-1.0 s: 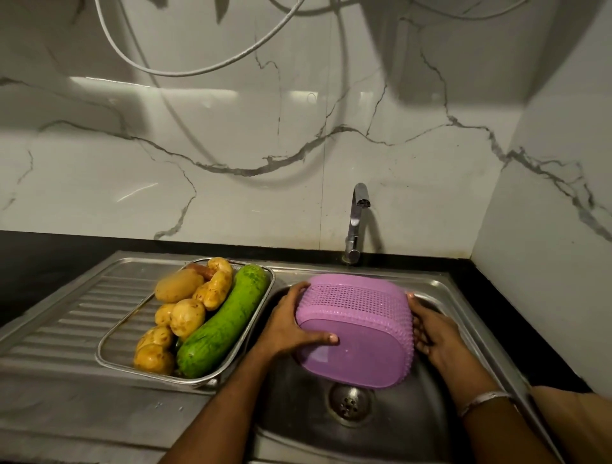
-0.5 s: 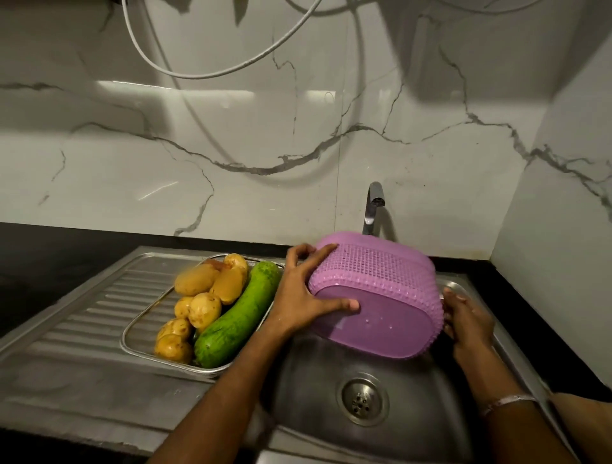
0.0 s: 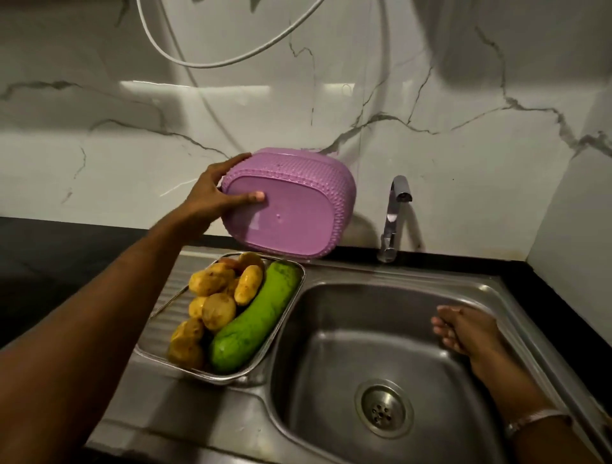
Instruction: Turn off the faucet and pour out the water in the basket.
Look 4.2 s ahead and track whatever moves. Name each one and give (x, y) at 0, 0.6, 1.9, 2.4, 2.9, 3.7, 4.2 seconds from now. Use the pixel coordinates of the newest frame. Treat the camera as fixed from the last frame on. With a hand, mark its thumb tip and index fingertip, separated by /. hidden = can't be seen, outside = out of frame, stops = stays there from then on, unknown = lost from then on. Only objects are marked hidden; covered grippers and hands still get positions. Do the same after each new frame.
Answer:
purple plastic basket: (289, 203) (276, 220) stops
tan cleaning cloth: hidden hidden outside outside outside (520, 287) (534, 297)
left hand: (264, 196)/(254, 156) (261, 201)/(237, 181) (303, 421)/(310, 417) (209, 379)/(256, 388) (379, 461)/(381, 454) outside/(567, 358) outside/(555, 363)
right hand: (440, 310)/(436, 309) (427, 315)/(425, 316) outside outside outside (521, 285)/(516, 279) (536, 299)/(524, 298)

